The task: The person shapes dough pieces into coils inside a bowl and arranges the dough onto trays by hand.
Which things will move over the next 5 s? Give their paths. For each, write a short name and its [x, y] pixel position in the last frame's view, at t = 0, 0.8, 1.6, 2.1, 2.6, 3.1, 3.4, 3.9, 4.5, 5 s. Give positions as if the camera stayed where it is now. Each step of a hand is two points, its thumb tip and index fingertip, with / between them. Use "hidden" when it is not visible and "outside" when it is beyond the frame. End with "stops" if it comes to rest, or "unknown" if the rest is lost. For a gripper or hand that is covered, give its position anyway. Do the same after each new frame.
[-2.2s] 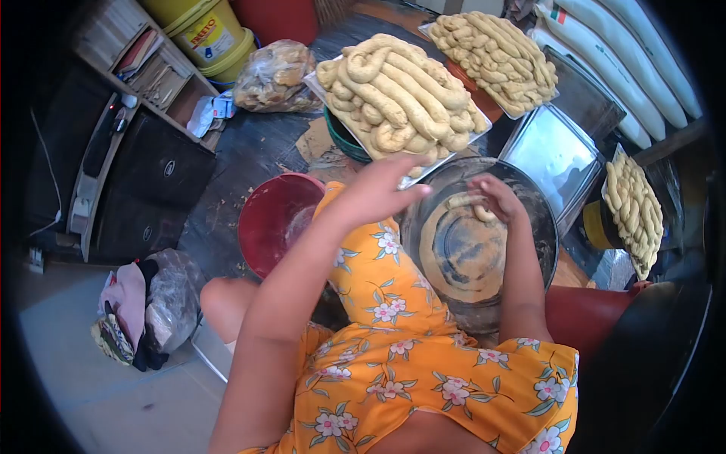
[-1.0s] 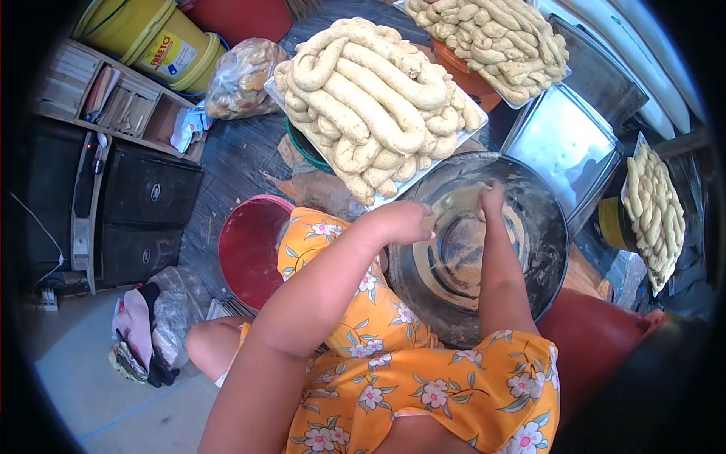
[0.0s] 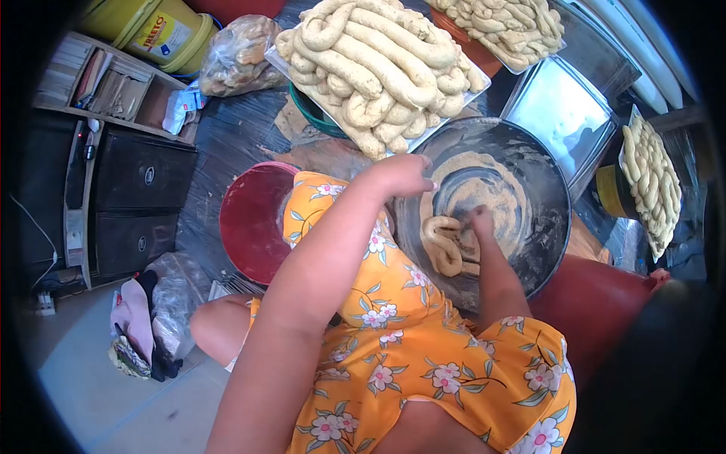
long dough rope: [444, 246] [434, 235] [451, 215] [434, 209] [443, 209] [437, 201] [437, 204] [433, 216] [436, 230] [437, 229]
left hand: [434, 189]/[427, 167] [439, 188]/[431, 166] [451, 189]/[445, 166] [447, 186]/[438, 164] stops
right hand: [468, 212]/[473, 210] [425, 194]/[428, 184] [463, 174]/[460, 169] [420, 254]/[425, 236] [465, 207]/[469, 205] [422, 224]/[418, 224] [448, 197]/[464, 187] [431, 251]/[428, 247] [428, 238]/[434, 229] [427, 236]/[433, 227]

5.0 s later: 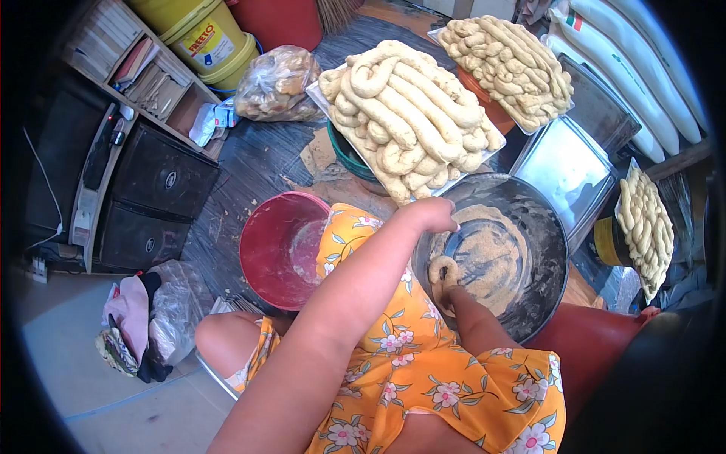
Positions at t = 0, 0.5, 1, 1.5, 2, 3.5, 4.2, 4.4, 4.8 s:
long dough rope: [442, 275] [442, 275] [443, 274] [442, 274] [441, 269] [441, 262] [438, 262] [445, 282] [513, 246]
left hand: [457, 230]/[450, 212] [455, 230]/[449, 211] [453, 231]/[447, 212] [453, 232]/[447, 212] [457, 231]/[452, 212] [454, 230]/[449, 210] [447, 231]/[441, 214] [443, 236]/[436, 216] [468, 275]/[470, 255]
right hand: [433, 280]/[439, 273] [433, 280]/[440, 274] [434, 279]/[440, 274] [435, 281]/[441, 276] [431, 289]/[432, 289] [425, 284]/[432, 283] [430, 275]/[435, 271] [437, 265]/[431, 259] [552, 264]/[541, 216]

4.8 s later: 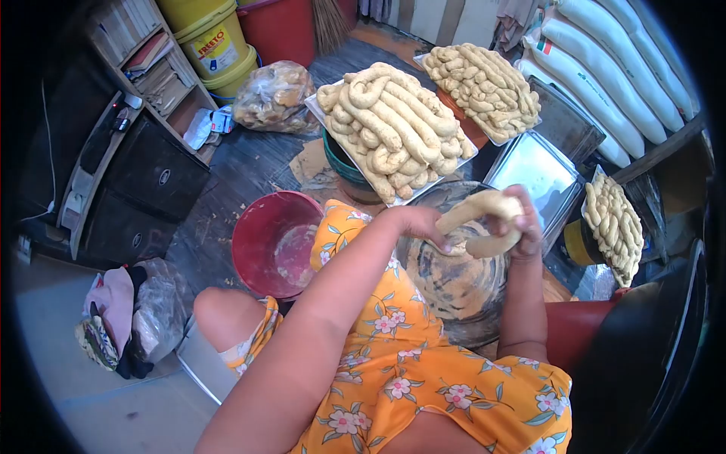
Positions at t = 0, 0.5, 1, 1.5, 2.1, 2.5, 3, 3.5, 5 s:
long dough rope: [485, 213] [453, 224] [450, 202] [341, 135] [389, 106] [395, 105] [396, 93] [394, 101] [394, 101]
short dough rope: [448, 249] [448, 249] [448, 249] [448, 249] [448, 249] [448, 249] [448, 249] [448, 249] [435, 259]
left hand: [449, 250]/[450, 238] [456, 230]/[453, 225] [485, 172]/[489, 156] [244, 105]/[248, 101] [398, 128]/[387, 112] [387, 128]/[362, 102] [410, 138]/[398, 103] [457, 190]/[461, 180] [443, 220]/[443, 209]
right hand: [518, 222]/[505, 187] [451, 253]/[458, 211] [418, 267]/[416, 257] [445, 116]/[441, 102] [413, 125]/[399, 100] [425, 89]/[418, 74] [499, 170]/[511, 165] [408, 273]/[412, 266] [411, 249]/[417, 243]

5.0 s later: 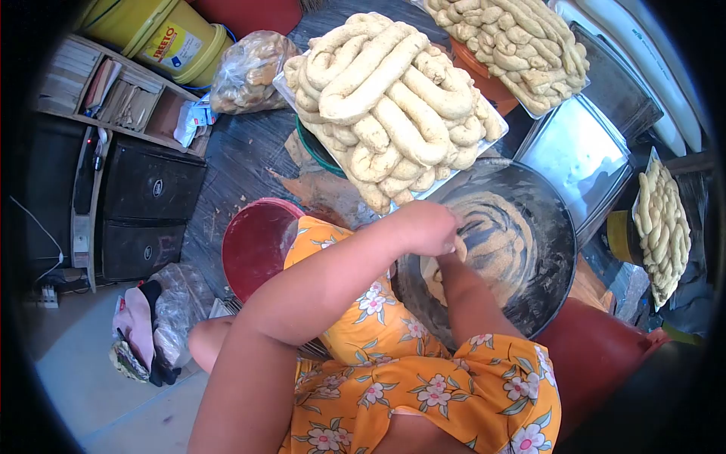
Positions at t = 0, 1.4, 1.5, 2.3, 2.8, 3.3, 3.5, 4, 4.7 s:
short dough rope: [457, 247] [432, 241] [434, 240] [431, 246] [428, 255] [429, 247] [430, 245] [424, 259] [481, 252]
left hand: [449, 249]/[453, 229] [424, 256]/[427, 225] [423, 255]/[426, 225] [420, 247]/[421, 220] [421, 247]/[420, 220] [419, 243]/[418, 216] [420, 242]/[419, 214] [410, 253]/[409, 225] [431, 292]/[427, 255]
right hand: [429, 236]/[437, 227] [423, 267]/[430, 244] [419, 279]/[428, 259] [425, 272]/[433, 262] [424, 277]/[425, 272] [419, 275]/[432, 266] [422, 274]/[433, 266] [422, 296]/[430, 282] [580, 254]/[599, 217]

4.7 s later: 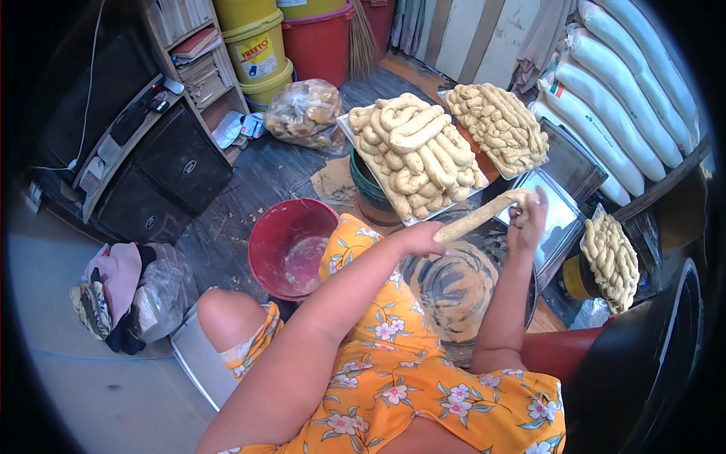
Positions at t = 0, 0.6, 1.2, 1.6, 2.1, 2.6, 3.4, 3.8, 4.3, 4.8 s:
short dough rope: [481, 215] [431, 130] [433, 147] [433, 150] [440, 142] [439, 142] [439, 136] [435, 142] stops
left hand: [447, 254]/[442, 236] [421, 165]/[410, 145] [420, 170]/[416, 155] [419, 170]/[415, 155] [429, 179]/[422, 164] [422, 174]/[417, 165] [409, 170]/[399, 160] [387, 178]/[373, 171] [406, 181]/[397, 167] [411, 171]/[404, 153]
right hand: [531, 197]/[537, 187] [472, 116]/[477, 113] [449, 124]/[451, 123] [448, 127]/[451, 128] [360, 129]/[367, 99] [433, 158]/[443, 151] [424, 145]/[426, 141] [308, 185]/[310, 151] [422, 164]/[427, 155] [418, 159]/[422, 152]

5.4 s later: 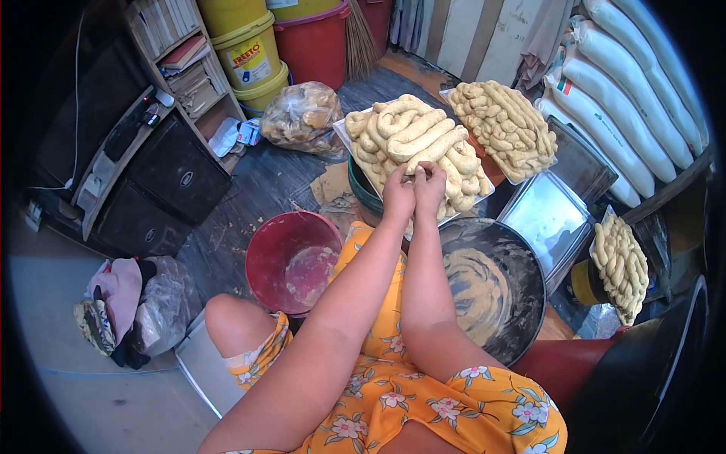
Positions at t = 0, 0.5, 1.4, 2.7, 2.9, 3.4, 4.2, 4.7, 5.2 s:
left hand: [409, 184]/[404, 166] [417, 190]/[400, 170] [430, 232]/[430, 208] [382, 188]/[394, 185] [385, 203]/[377, 195] [427, 236]/[421, 227] unknown
right hand: [419, 168]/[421, 165] [505, 161]/[510, 153] [656, 395]/[674, 371] [357, 192]/[370, 168] [394, 211]/[394, 194] [445, 340]/[448, 335] [459, 275]/[456, 265] [454, 292]/[456, 289] [476, 271]/[478, 263]

